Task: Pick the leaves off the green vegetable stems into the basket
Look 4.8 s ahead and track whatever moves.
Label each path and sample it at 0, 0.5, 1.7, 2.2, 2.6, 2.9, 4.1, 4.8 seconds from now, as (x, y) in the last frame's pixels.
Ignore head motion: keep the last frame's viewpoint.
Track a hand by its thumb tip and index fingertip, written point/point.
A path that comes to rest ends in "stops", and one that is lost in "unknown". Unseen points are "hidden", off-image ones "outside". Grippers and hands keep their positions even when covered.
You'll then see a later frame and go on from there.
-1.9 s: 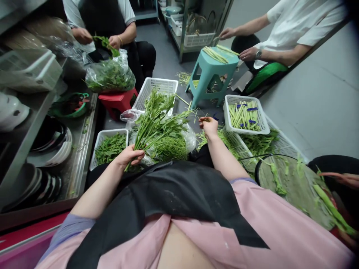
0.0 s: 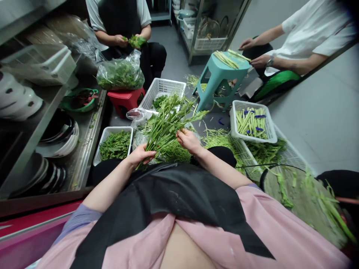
bunch of leafy green vegetable stems: (164, 126) (145, 120) (157, 125) (156, 123) (135, 119) (137, 116) (163, 120) (154, 120)
left hand: (157, 153)/(151, 156) (142, 150)/(140, 149) (149, 155)/(143, 156) (148, 153)/(142, 156) (137, 150)/(137, 151) (136, 149)/(133, 156) (154, 148)/(151, 148) (151, 141)/(149, 140)
right hand: (176, 131)/(178, 134) (192, 130)/(192, 135) (186, 109)/(193, 107) (182, 112)/(190, 108) (192, 114)/(192, 108) unknown

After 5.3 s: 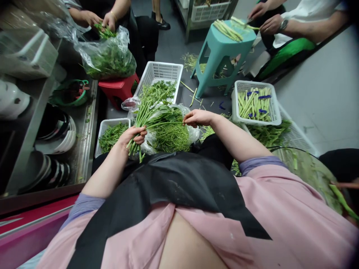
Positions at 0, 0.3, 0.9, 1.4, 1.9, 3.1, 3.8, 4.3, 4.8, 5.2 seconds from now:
bunch of leafy green vegetable stems: (149, 112) (149, 110) (153, 114) (145, 105) (160, 112) (164, 109) (166, 109) (162, 112) (162, 110) (166, 112)
left hand: (146, 130)/(143, 130) (149, 132)/(146, 131) (152, 134)/(149, 134) (153, 123)/(148, 127) (166, 125)/(165, 128) (164, 137)/(160, 137) (159, 135)/(161, 137) (157, 134)/(159, 134) (157, 136)/(157, 134) (161, 137)/(160, 135)
right hand: (182, 125)/(184, 125) (184, 115)/(186, 116) (169, 127)/(171, 128) (176, 127)/(178, 129) (166, 121)/(169, 124) (184, 117)/(187, 122) (181, 117)/(177, 116) (184, 124)/(182, 124) (211, 97)/(212, 105) (174, 132)/(177, 131)

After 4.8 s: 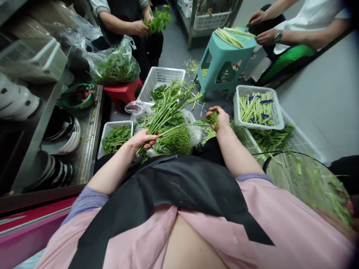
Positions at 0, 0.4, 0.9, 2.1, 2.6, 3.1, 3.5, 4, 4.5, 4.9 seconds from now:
bunch of leafy green vegetable stems: (164, 112) (169, 114) (163, 110) (168, 109) (162, 110) (154, 110) (160, 113) (159, 114) (157, 113) (158, 110)
left hand: (159, 137)/(160, 136) (164, 138)/(163, 137) (160, 134)/(159, 132) (171, 131)/(165, 133) (168, 125)/(165, 129) (156, 128)/(156, 129) (155, 135)/(157, 136) (155, 136)/(155, 135) (152, 135)/(149, 135) (153, 135)/(151, 134)
right hand: (213, 101)/(214, 108) (176, 134)/(179, 133) (183, 123)/(188, 126) (174, 128)/(175, 132) (163, 132)/(166, 132) (176, 129)/(179, 126) (195, 101)/(191, 99) (192, 117)/(191, 116) (220, 94)/(220, 97) (184, 121)/(181, 122)

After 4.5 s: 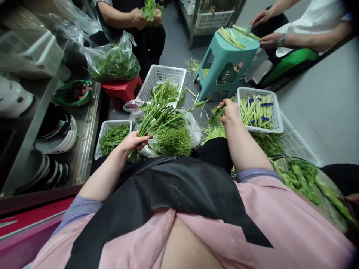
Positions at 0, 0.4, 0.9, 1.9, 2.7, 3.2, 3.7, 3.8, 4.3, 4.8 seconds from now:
bunch of leafy green vegetable stems: (157, 114) (159, 112) (159, 112) (168, 118) (167, 119) (166, 115) (170, 104) (171, 99) (151, 112) (165, 117)
left hand: (152, 137)/(148, 137) (153, 138)/(151, 136) (157, 137)/(154, 136) (166, 140)/(160, 140) (163, 140)/(162, 139) (167, 134)/(166, 134) (171, 131)/(165, 136) (172, 130)/(165, 136) (153, 128)/(154, 131) (153, 135)/(161, 138)
right hand: (222, 96)/(222, 99) (185, 123)/(182, 124) (188, 114)/(191, 116) (179, 140)/(176, 138) (165, 137)/(164, 137) (181, 137)/(177, 137) (171, 136)/(173, 138) (171, 134)/(173, 138) (174, 135)/(172, 133) (184, 118)/(181, 115)

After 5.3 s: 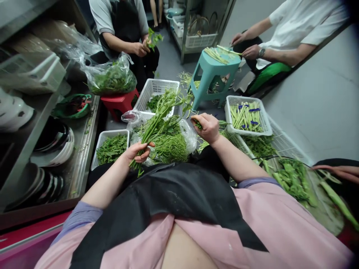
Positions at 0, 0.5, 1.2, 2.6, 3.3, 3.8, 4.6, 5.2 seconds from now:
bunch of leafy green vegetable stems: (159, 122) (160, 123) (139, 122) (138, 129) (166, 97) (164, 108) (161, 122) (163, 119)
left hand: (147, 145)/(153, 147) (149, 148)/(155, 149) (133, 150)/(144, 149) (145, 149)/(145, 146) (173, 124)/(170, 124) unknown
right hand: (193, 121)/(190, 118) (191, 113)/(189, 118) (190, 126)/(188, 123) (167, 140)/(167, 141) (172, 118)/(175, 116) (189, 108)/(192, 110) (200, 104)/(200, 106) (183, 124)/(181, 123)

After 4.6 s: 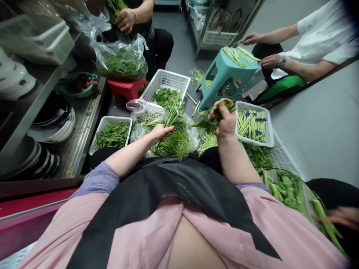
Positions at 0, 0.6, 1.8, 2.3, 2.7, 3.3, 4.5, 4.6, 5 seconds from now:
bunch of leafy green vegetable stems: (172, 114) (176, 112) (166, 105) (163, 108) (131, 100) (149, 101) (174, 107) (172, 112) (173, 117)
left hand: (176, 126)/(173, 131) (165, 129)/(171, 136) (161, 134)/(158, 133) (159, 137)/(156, 136) (138, 131)/(139, 134) (151, 131)/(150, 134) (172, 131)/(169, 134) (171, 133)/(168, 136) (169, 134)/(168, 136)
right hand: (219, 103)/(217, 104) (196, 121)/(193, 119) (228, 110)/(223, 105) (195, 119)/(194, 122) (188, 131)/(185, 129) (186, 122)/(184, 122) (183, 123)/(183, 127) (201, 117)/(199, 120) (183, 125)/(181, 121)

